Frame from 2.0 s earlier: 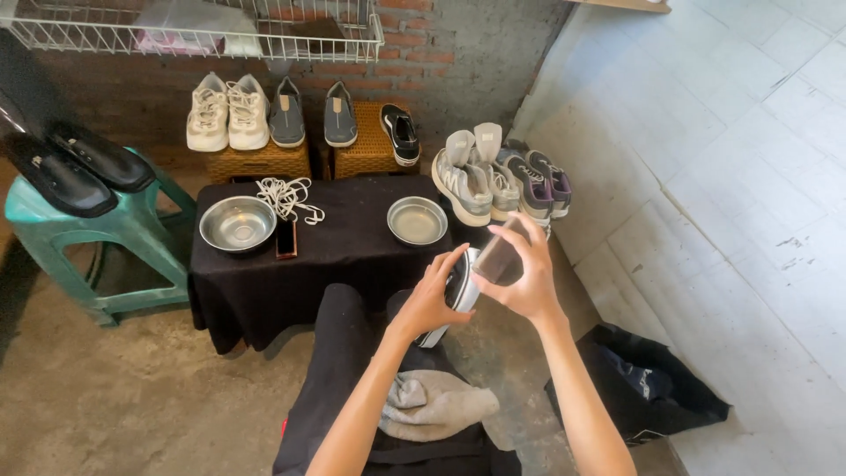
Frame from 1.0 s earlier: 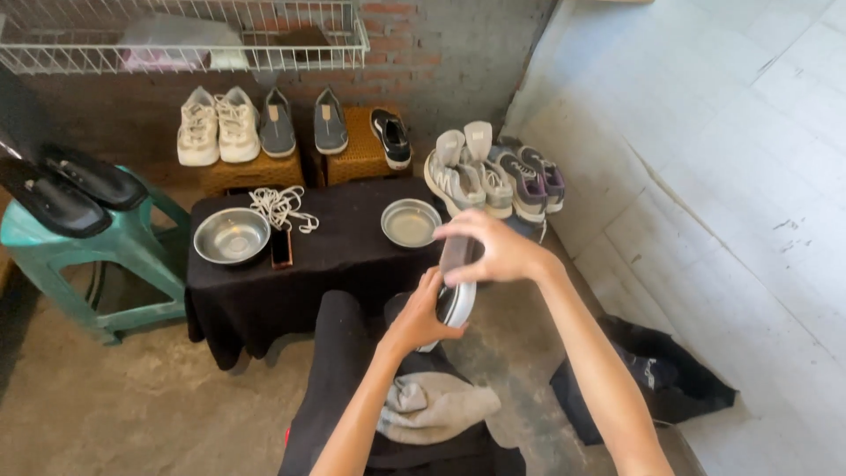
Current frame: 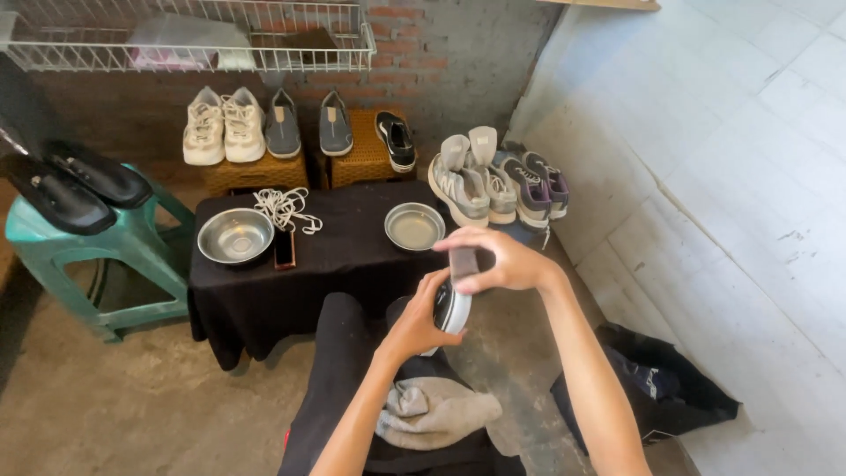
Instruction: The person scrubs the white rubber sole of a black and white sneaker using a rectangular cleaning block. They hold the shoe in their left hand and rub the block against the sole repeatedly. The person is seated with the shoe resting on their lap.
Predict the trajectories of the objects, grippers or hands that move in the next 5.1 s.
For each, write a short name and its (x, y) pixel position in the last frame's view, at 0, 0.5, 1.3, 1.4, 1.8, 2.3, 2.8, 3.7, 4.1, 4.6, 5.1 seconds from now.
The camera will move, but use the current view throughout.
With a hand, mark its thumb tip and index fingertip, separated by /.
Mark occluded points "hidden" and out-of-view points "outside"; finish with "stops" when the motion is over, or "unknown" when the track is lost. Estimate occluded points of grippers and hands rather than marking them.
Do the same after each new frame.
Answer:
black and white sneaker: (448, 307) (436, 305) (424, 297) (428, 297) (422, 294) (426, 292) stops
rectangular cleaning block: (464, 262) (465, 272) (460, 308) (471, 285) (464, 308) (465, 293) (471, 288) (481, 274) (473, 289) (474, 274) (482, 264)
left hand: (464, 343)/(454, 272) (456, 331)/(442, 256) (447, 317)/(424, 244) (451, 317)/(429, 246) (444, 315)/(418, 240) (447, 310)/(432, 232) (450, 309)/(431, 232) stops
right hand: (453, 296)/(437, 248) (447, 309)/(449, 241) (433, 319)/(470, 283) (441, 296)/(488, 262) (435, 315)/(473, 286) (434, 300)/(472, 273) (445, 293)/(477, 273) (453, 272)/(486, 260) (449, 288)/(478, 276) (444, 279)/(477, 263) (452, 261)/(483, 248)

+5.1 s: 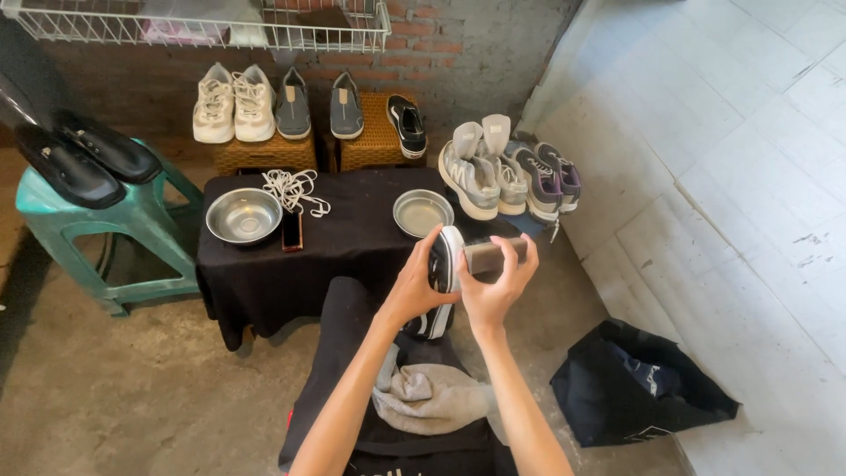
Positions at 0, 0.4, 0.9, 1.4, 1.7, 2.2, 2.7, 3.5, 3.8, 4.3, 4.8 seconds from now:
black and white sneaker: (442, 279) (444, 279) (444, 279) (438, 278) (440, 279) (431, 283) (424, 279) (429, 278) (423, 280) stops
rectangular cleaning block: (493, 255) (496, 260) (495, 261) (481, 274) (493, 251) (471, 292) (458, 296) (471, 280) (465, 298) (465, 294) (458, 275)
left hand: (464, 298)/(442, 220) (463, 302)/(445, 224) (463, 303)/(443, 226) (458, 297)/(439, 221) (463, 304)/(442, 222) (460, 270)/(440, 220) (452, 253)/(430, 217) (453, 254)/(430, 218) (445, 253)/(423, 217) (442, 256)/(420, 221) (436, 252)/(415, 220)
right hand: (462, 251)/(495, 239) (466, 255)/(496, 246) (466, 256)/(496, 245) (451, 280)/(478, 263) (460, 256)/(491, 238) (445, 303)/(467, 282) (433, 299)/(468, 274) (440, 280)/(483, 255) (437, 303)/(474, 275) (438, 300)/(476, 270) (430, 286)/(472, 252)

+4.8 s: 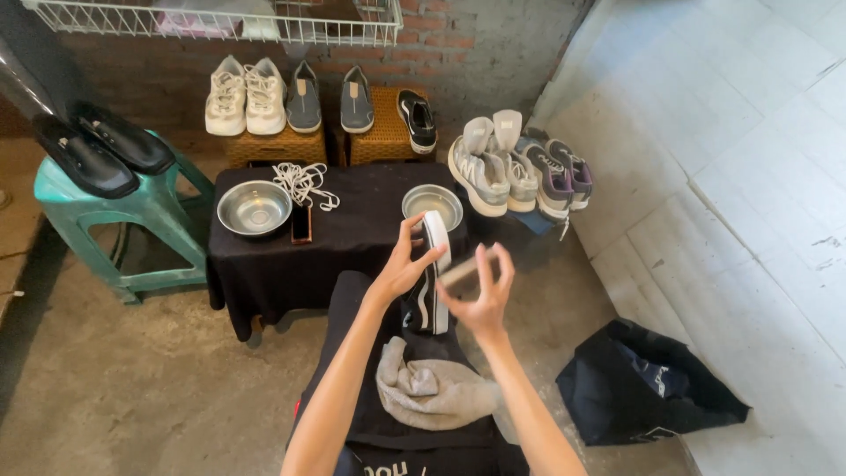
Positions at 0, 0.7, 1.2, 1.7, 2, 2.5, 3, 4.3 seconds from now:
rectangular cleaning block: (467, 271) (468, 282) (459, 293) (465, 296) (471, 285) (473, 288) (475, 292) (483, 273)
left hand: (445, 247)/(424, 215) (455, 250)/(433, 216) (452, 249)/(430, 216) (463, 251)/(440, 210) (463, 247)/(445, 212) (460, 239)/(448, 213) (463, 243)/(452, 218) (461, 230)/(446, 220)
right hand: (438, 282)/(481, 248) (440, 288)/(482, 256) (433, 297)/(468, 271) (436, 297)/(476, 273) (439, 286)/(480, 263) (443, 289)/(475, 278) (447, 295)/(479, 283) (452, 275)/(483, 259)

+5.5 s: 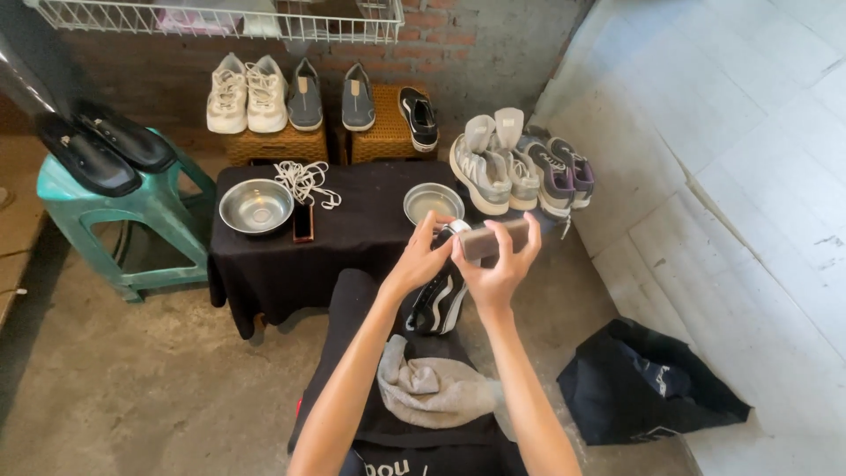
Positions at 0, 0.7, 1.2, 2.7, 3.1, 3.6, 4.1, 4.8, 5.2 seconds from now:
rectangular cleaning block: (493, 239) (468, 289) (485, 255) (474, 273) (478, 298) (472, 282) (481, 283) (474, 301) (472, 296)
right hand: (458, 237)/(490, 225) (444, 306)/(461, 279) (467, 281)/(473, 224) (474, 298)/(461, 256) (470, 304)/(453, 296) (468, 303)/(455, 266) (478, 284)/(463, 264) (460, 325)/(468, 285) (455, 321)/(474, 277)

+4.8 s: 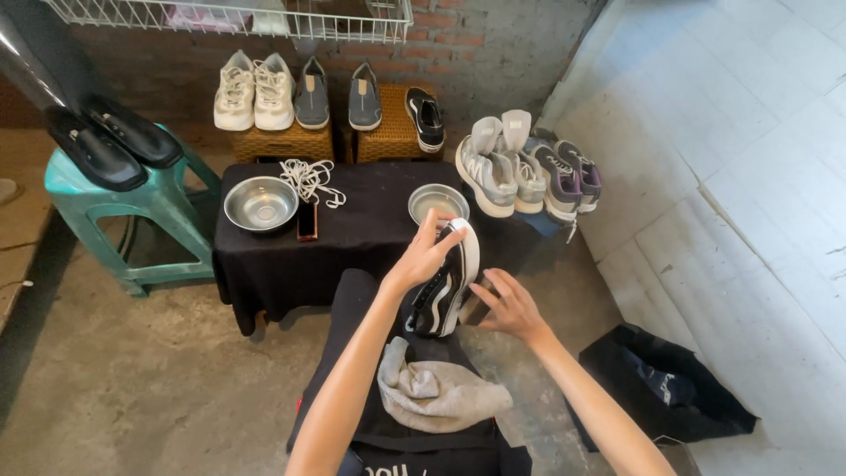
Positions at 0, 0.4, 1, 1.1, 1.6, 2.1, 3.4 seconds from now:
black and white sneaker: (446, 280) (443, 278) (445, 284) (443, 284) (451, 285) (457, 285) (467, 295)
rectangular cleaning block: (477, 301) (476, 297) (483, 260) (488, 254) (486, 270) (484, 262) (475, 252)
left hand: (470, 226)/(458, 218) (467, 226)/(456, 219) (476, 240)/(465, 230) (474, 245)/(467, 228) (481, 309)/(473, 240) (482, 311)/(474, 248) (486, 325)/(455, 278)
right hand: (463, 326)/(472, 285) (458, 321)/(478, 278) (459, 293)/(485, 227) (457, 276)/(493, 217) (459, 304)/(477, 233) (471, 303)/(459, 235) (475, 275)/(443, 251)

